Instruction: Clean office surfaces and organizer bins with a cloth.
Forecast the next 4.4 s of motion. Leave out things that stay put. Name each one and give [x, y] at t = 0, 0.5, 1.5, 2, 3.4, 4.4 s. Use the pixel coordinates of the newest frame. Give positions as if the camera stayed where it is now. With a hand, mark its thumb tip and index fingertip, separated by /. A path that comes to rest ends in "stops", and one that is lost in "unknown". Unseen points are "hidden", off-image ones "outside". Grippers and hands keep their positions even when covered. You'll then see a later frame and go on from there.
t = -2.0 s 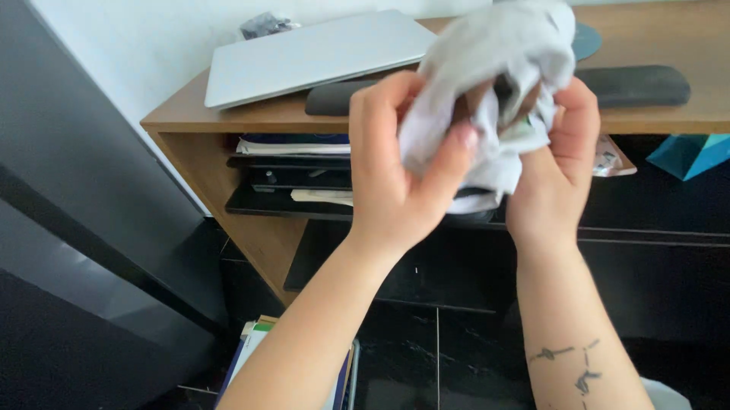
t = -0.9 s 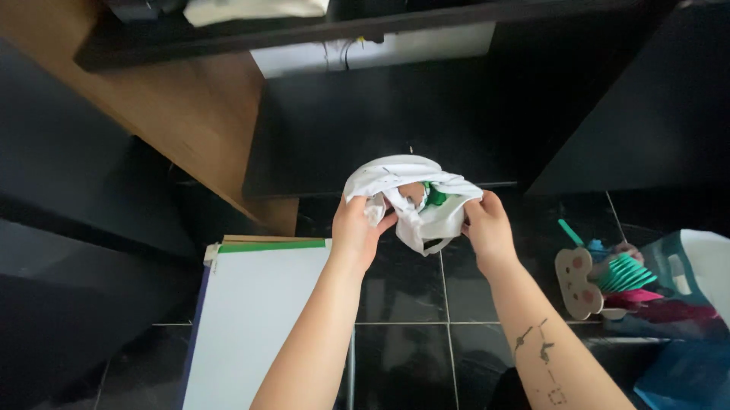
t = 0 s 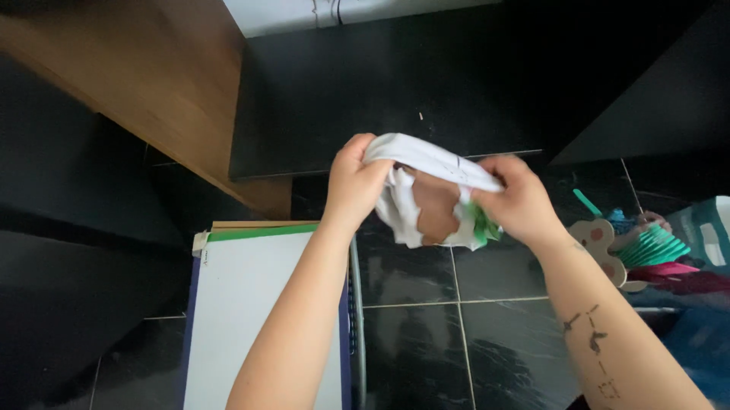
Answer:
white printed cloth: [431, 191] [461, 213] [453, 250] [400, 149] [495, 119] [520, 120]
left hand: [394, 158]/[396, 155] [432, 186]/[430, 182] [414, 224]/[400, 224] [403, 138]/[384, 116] [507, 138]/[527, 116] [540, 154]/[558, 126]
right hand: [474, 179]/[477, 167] [503, 158]/[475, 160] [517, 193]/[507, 202] [440, 195]/[424, 162] [642, 164]/outside [639, 169]/outside

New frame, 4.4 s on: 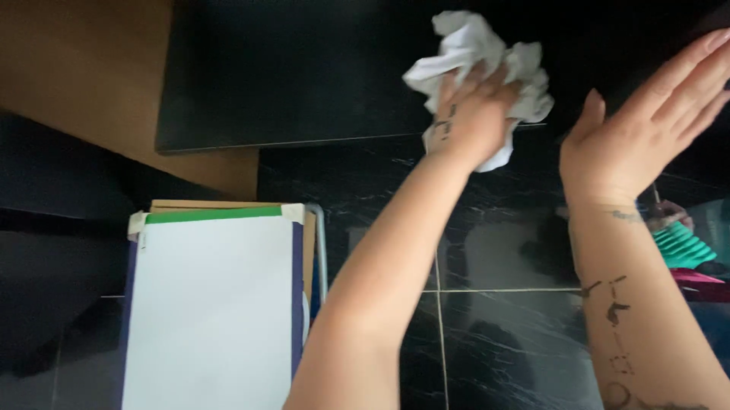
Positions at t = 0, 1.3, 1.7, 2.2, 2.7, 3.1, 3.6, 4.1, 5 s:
white printed cloth: [479, 80] [504, 30] [512, 2] [439, 44] [259, 74] [216, 61] outside outside [360, 37]
left hand: [502, 115]/[518, 83] [535, 55]/[550, 16] [554, 12]/outside [480, 58]/[477, 26] [302, 80]/[283, 53] [241, 64]/[223, 38] outside outside [388, 69]/[392, 37]
right hand: [601, 123]/[697, 72] [584, 142]/[685, 86] [534, 141]/[596, 75] [472, 162]/[497, 102] [429, 119]/[439, 71] [427, 117]/[442, 63] [437, 98]/[449, 47] [451, 109]/[460, 59] [489, 111]/[515, 48]

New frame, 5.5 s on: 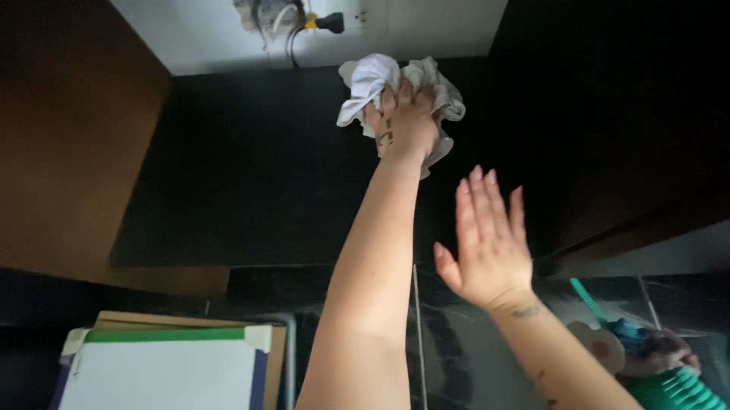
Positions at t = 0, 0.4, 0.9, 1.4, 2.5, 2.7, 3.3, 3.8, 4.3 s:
white printed cloth: [401, 100] [439, 109] [450, 139] [444, 180] [179, 248] [178, 261] [398, 219] [414, 261] [352, 237]
left hand: [429, 117]/[428, 86] [479, 128]/[476, 97] [480, 175]/[483, 139] [484, 226]/[487, 192] [206, 248]/[184, 231] [204, 254]/[177, 246] [419, 237]/[419, 218] [392, 235]/[403, 242] [336, 210]/[331, 192]
right hand: [436, 246]/[465, 182] [428, 250]/[458, 196] [433, 267]/[460, 218] [427, 282]/[455, 223] [421, 357]/[427, 304] [420, 354]/[426, 307] [414, 353]/[422, 309] [423, 344]/[429, 318] [421, 348]/[427, 328]

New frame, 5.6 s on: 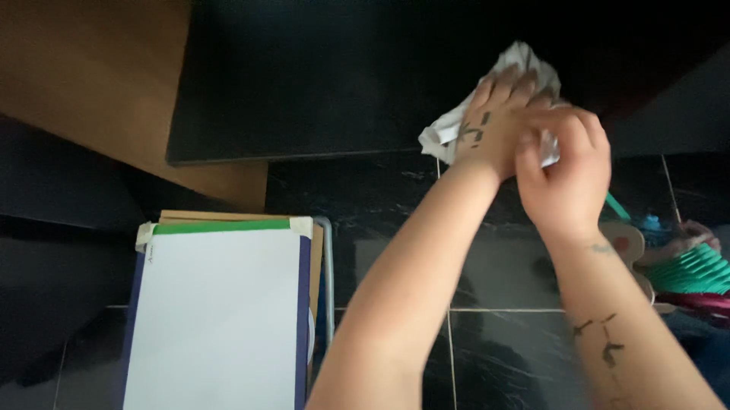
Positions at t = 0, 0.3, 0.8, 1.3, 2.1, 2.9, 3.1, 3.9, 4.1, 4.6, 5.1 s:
white printed cloth: [500, 108] [439, 113] [218, 140] [382, 109] [421, 119] [161, 283] [204, 260] [259, 248] [218, 244] [211, 288] [188, 247]
left hand: [542, 130]/[549, 92] [466, 126]/[469, 114] [223, 118]/[208, 107] [420, 99]/[399, 76] [442, 131]/[457, 100] [174, 276]/[158, 257] [223, 261]/[220, 235] [267, 246]/[270, 229] [232, 251]/[244, 229] [238, 300]/[227, 273] [216, 255]/[212, 230]
right hand: [528, 133]/[540, 125] [471, 127]/[495, 83] [455, 146]/[474, 93] [459, 147]/[491, 77] [445, 181]/[461, 123] [273, 292]/[310, 222] [274, 299]/[308, 228] [289, 300]/[303, 239] [270, 301]/[305, 224] [259, 296]/[255, 250] [252, 298]/[251, 250]

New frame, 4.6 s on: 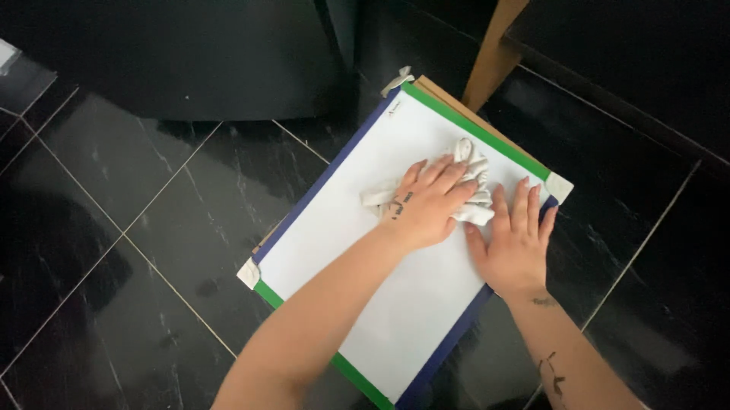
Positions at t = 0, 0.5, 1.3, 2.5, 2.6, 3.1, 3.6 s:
white printed cloth: [443, 188] [445, 135] [417, 124] [501, 204] [495, 204] [384, 117] [327, 156]
whiteboard with green and blue frame: [401, 239] [401, 239] [401, 239] [390, 215] [386, 214] [411, 218] [439, 203]
left hand: [452, 216]/[473, 188] [463, 162]/[480, 138] [437, 144]/[444, 120] [515, 240]/[531, 210] [502, 238]/[525, 211] [405, 140]/[406, 104] [353, 175]/[341, 139]
right hand: [468, 227]/[501, 187] [467, 226]/[499, 185] [511, 219]/[556, 195] [551, 181]/[544, 188] [547, 182]/[538, 188] [571, 184]/[559, 189] [594, 151]/[585, 154]

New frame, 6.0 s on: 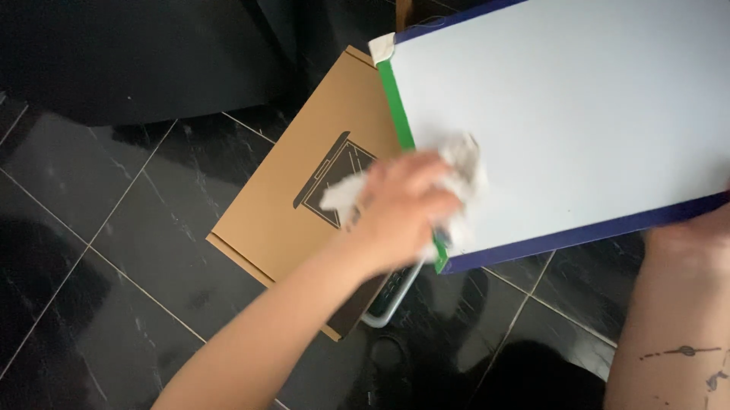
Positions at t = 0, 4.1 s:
white printed cloth: [428, 191] [539, 222]
left hand: [429, 221]/[456, 216] [546, 274]/[576, 244]

